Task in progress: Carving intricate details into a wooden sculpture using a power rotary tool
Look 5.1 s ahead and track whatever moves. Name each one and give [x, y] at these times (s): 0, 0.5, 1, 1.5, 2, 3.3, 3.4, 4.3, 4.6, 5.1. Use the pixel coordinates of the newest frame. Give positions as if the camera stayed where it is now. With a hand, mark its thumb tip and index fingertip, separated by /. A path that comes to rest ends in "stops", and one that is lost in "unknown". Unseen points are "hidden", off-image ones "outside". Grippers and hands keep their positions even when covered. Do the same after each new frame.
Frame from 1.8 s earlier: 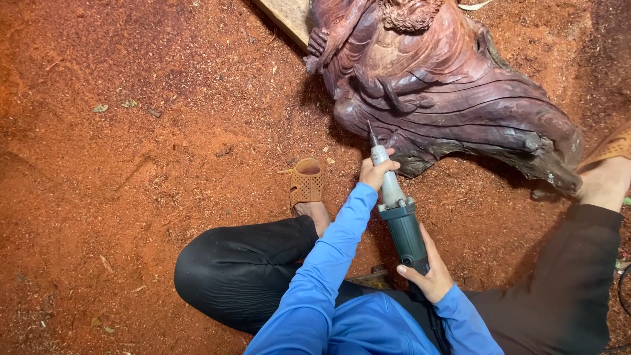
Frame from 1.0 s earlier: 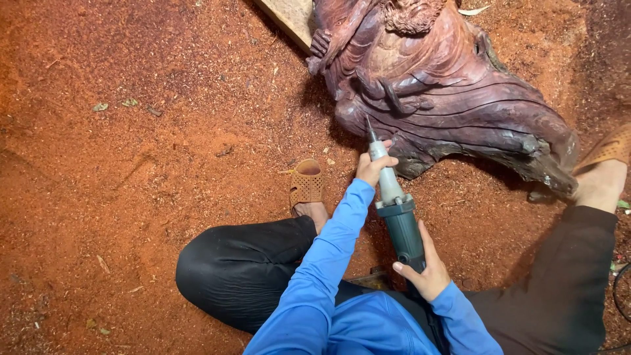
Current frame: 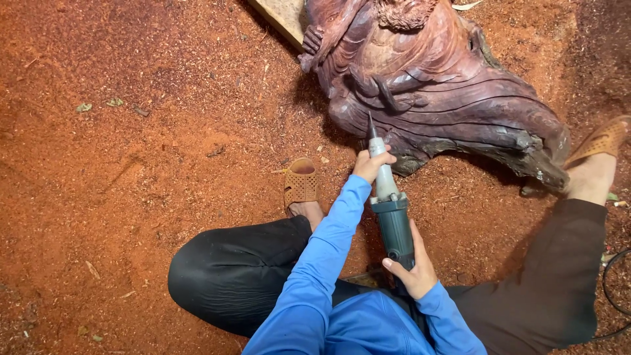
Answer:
right hand: [387, 261]/[412, 220] [384, 258]/[410, 217] [383, 258]/[409, 216] [386, 260]/[412, 218] [386, 260]/[414, 219] [396, 270]/[420, 229] stops

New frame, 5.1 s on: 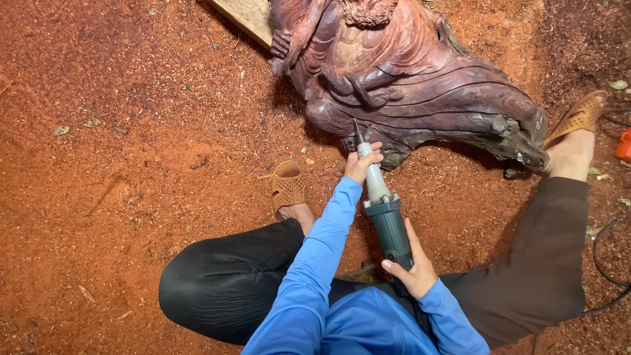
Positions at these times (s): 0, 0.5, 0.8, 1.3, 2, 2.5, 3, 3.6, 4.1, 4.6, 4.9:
green and grey rotary grinder: [384, 208] [385, 209] [392, 211] [397, 213] [398, 212] [403, 220] [390, 211] [387, 205] [391, 209] [388, 207] [385, 205]
left hand: [381, 157]/[382, 146] [383, 158]/[383, 147] [392, 160]/[389, 152] [400, 162]/[388, 156] [402, 161]/[387, 156] [408, 168]/[403, 158] [381, 160]/[379, 147] [374, 155]/[377, 145] [380, 159]/[381, 147] [375, 158]/[379, 144] [373, 156]/[377, 145]
right hand: [385, 262]/[407, 220] [387, 262]/[409, 220] [391, 263]/[415, 223] [394, 264]/[419, 225] [394, 263]/[420, 225] [401, 275]/[428, 233] [397, 270]/[418, 218] [398, 260]/[415, 209] [399, 264]/[418, 213] [396, 262]/[414, 211] [396, 260]/[412, 209]

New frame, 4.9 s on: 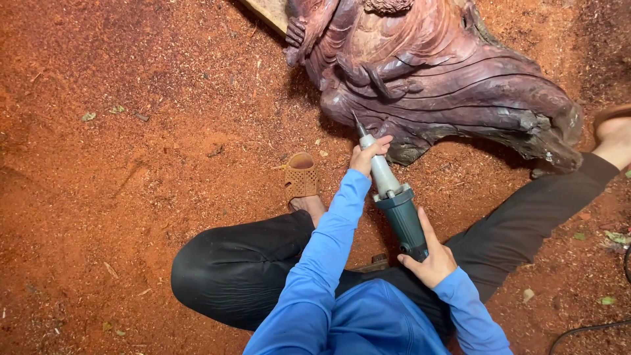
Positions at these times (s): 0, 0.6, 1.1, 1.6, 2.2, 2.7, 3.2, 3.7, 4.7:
green and grey rotary grinder: [394, 201] [398, 204] [399, 205] [402, 208] [406, 205] [407, 205] [403, 204] [390, 199] [400, 206]
left hand: [384, 150]/[390, 139] [389, 153]/[393, 141] [391, 154]/[394, 142] [396, 152]/[394, 144] [405, 152]/[397, 150] [409, 153]/[399, 153] [402, 153]/[398, 150] [380, 147]/[383, 132] [394, 154]/[393, 142]

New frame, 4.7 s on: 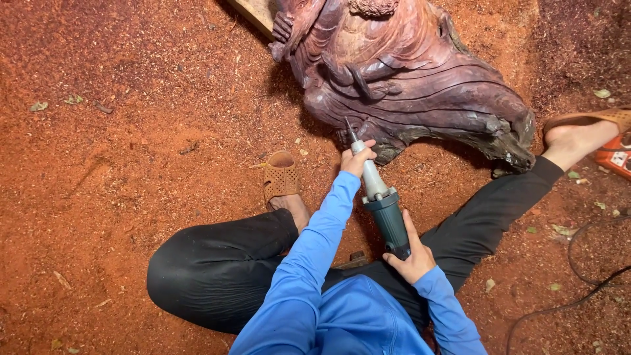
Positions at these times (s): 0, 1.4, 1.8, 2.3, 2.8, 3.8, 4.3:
green and grey rotary grinder: [382, 203] [383, 203] [389, 205] [389, 202] [388, 199] [394, 206] [390, 205]
left hand: [375, 154]/[373, 142] [374, 153]/[375, 141] [386, 154]/[382, 145] [389, 152]/[383, 147] [386, 149]/[381, 145] [394, 158]/[388, 155] [387, 155]/[384, 146]
right hand: [382, 256]/[406, 207] [386, 254]/[407, 205] [388, 256]/[413, 209] [388, 253]/[414, 207] [388, 252]/[413, 206] [391, 257]/[418, 213] [392, 256]/[415, 211]

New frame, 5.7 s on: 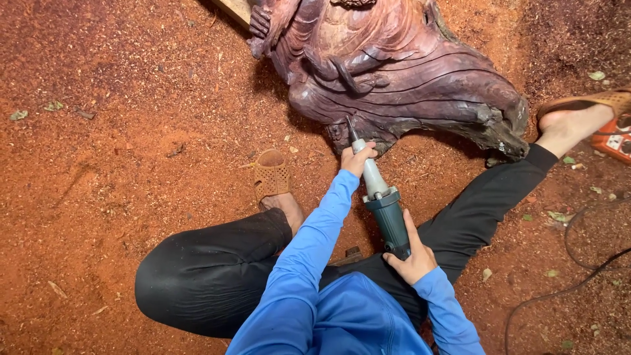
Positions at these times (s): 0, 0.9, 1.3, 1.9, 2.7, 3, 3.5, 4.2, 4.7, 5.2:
green and grey rotary grinder: [383, 202] [384, 205] [394, 209] [393, 204] [415, 188] [404, 175] [408, 175] [425, 164] [434, 158] [438, 155]
left hand: [378, 152]/[376, 144] [376, 157]/[376, 147] [380, 161]/[376, 147] [379, 157]/[371, 149] [409, 132]/[381, 121] [396, 120]/[376, 114] [399, 119]/[382, 109] [406, 109]/[388, 114] [411, 105]/[401, 114] [415, 101]/[393, 111]
right hand: [384, 255]/[407, 210] [387, 259]/[409, 213] [402, 265]/[420, 215] [405, 259]/[418, 207] [419, 248]/[443, 196] [410, 236]/[433, 182] [415, 234]/[436, 181] [439, 228]/[456, 169] [451, 223]/[467, 160] [457, 220]/[472, 157]

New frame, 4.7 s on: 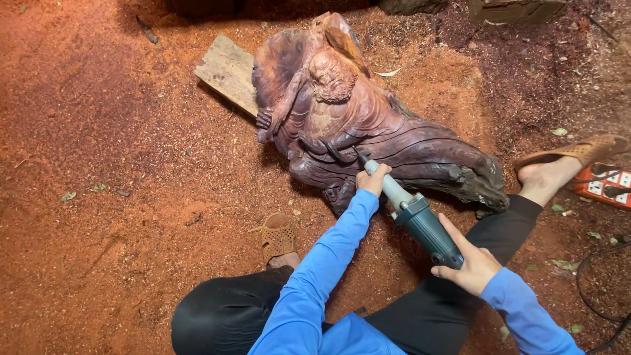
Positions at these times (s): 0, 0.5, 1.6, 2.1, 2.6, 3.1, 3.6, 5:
green and grey rotary grinder: [413, 212] [416, 209] [357, 221] [353, 226] [354, 227] [356, 230] [349, 223] [338, 221]
left hand: [388, 169]/[383, 177] [390, 166]/[377, 175] [358, 161]/[363, 158] [362, 168]/[366, 162] [362, 170]/[364, 166] [364, 173]/[364, 167] [356, 166]/[361, 164] [351, 164]/[352, 171]
right hand: [434, 270]/[440, 212] [439, 267]/[443, 210] [355, 280]/[374, 236] [340, 282]/[365, 240] [342, 284]/[367, 243] [343, 285]/[371, 243] [337, 277]/[364, 236] [320, 275]/[347, 239]

